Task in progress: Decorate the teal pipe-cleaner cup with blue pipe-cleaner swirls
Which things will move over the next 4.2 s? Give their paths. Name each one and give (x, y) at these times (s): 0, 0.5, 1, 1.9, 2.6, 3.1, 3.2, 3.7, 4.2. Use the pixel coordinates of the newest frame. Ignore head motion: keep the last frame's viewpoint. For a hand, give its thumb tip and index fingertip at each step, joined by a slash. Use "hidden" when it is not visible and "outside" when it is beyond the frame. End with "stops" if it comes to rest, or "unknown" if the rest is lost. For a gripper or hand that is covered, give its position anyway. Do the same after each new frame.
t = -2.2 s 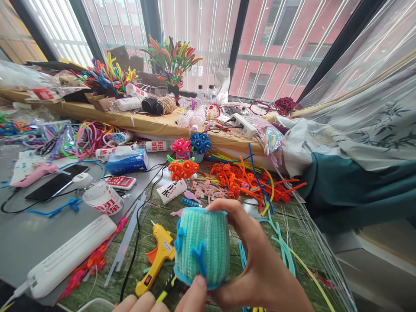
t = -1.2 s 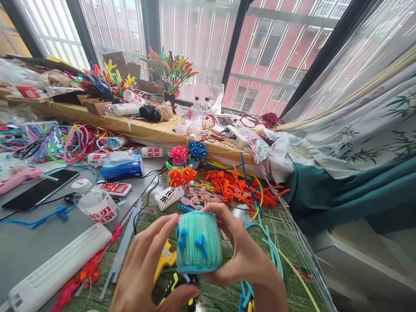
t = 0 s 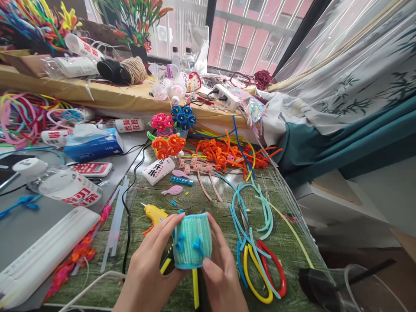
teal pipe-cleaner cup: (192, 241) (197, 231) (203, 237) (211, 267) (208, 266) (211, 266) (207, 265) (168, 264) (169, 259)
left hand: (176, 250)/(181, 220) (183, 243)/(185, 210) (184, 246)/(193, 216) (192, 273)/(198, 242) (198, 280)/(173, 237) (183, 277)/(177, 238) (179, 279)/(174, 239) (160, 271)/(156, 238) (159, 265)/(149, 230)
right hand: (206, 261)/(207, 217) (211, 251)/(209, 211) (215, 259)/(214, 214) (223, 290)/(226, 240) (229, 278)/(217, 233) (231, 284)/(222, 249) (227, 283)/(219, 249) (172, 295)/(190, 237) (180, 288)/(191, 232)

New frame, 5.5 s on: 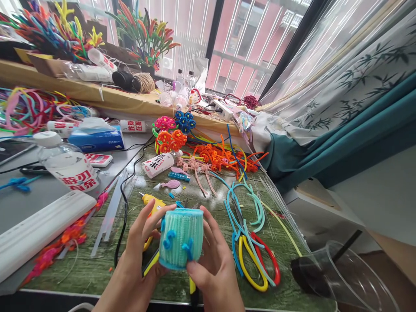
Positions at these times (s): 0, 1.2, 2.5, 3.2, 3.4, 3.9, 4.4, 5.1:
teal pipe-cleaner cup: (181, 238) (180, 231) (176, 243) (177, 249) (177, 249) (179, 249) (188, 250) (195, 235)
left hand: (171, 246)/(152, 206) (172, 239)/(154, 203) (163, 253)/(155, 214) (166, 257)/(149, 218) (167, 258)/(151, 217) (171, 261)/(149, 209) (182, 259)/(163, 209) (191, 247)/(183, 207)
right hand: (186, 265)/(200, 212) (173, 270)/(192, 214) (202, 242)/(170, 233) (197, 264)/(176, 243) (194, 270)/(177, 242) (197, 268)/(194, 225) (200, 264)/(201, 224) (195, 261)/(194, 220)

